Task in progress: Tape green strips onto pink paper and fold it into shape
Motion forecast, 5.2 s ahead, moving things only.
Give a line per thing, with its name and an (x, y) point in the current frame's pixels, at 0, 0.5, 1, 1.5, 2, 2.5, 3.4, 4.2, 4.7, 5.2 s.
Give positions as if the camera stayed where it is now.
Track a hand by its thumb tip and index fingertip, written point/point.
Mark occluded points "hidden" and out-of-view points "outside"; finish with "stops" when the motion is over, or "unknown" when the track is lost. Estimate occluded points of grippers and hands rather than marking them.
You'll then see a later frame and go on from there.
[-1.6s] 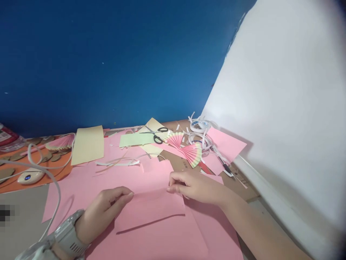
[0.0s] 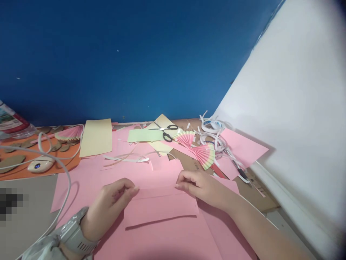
small folded pink paper sheet: (160, 205) (158, 203) (157, 203) (157, 206) (153, 189) (157, 186) (156, 179) (153, 176) (154, 182) (157, 192)
left hand: (137, 187)/(132, 197) (148, 201)/(146, 193) (140, 192)/(147, 191) (140, 192)/(143, 185) (131, 183)/(140, 187) (136, 189)/(135, 202) (138, 191)/(141, 192) (136, 182)/(136, 190) (133, 178)/(121, 192) (131, 183)/(128, 191)
right hand: (179, 182)/(182, 190) (168, 194)/(175, 196) (174, 189)/(175, 196) (172, 191)/(166, 183) (177, 182)/(170, 179) (175, 188)/(176, 164) (174, 184)/(184, 206) (176, 176)/(172, 180) (178, 175)/(190, 186) (182, 172)/(175, 176)

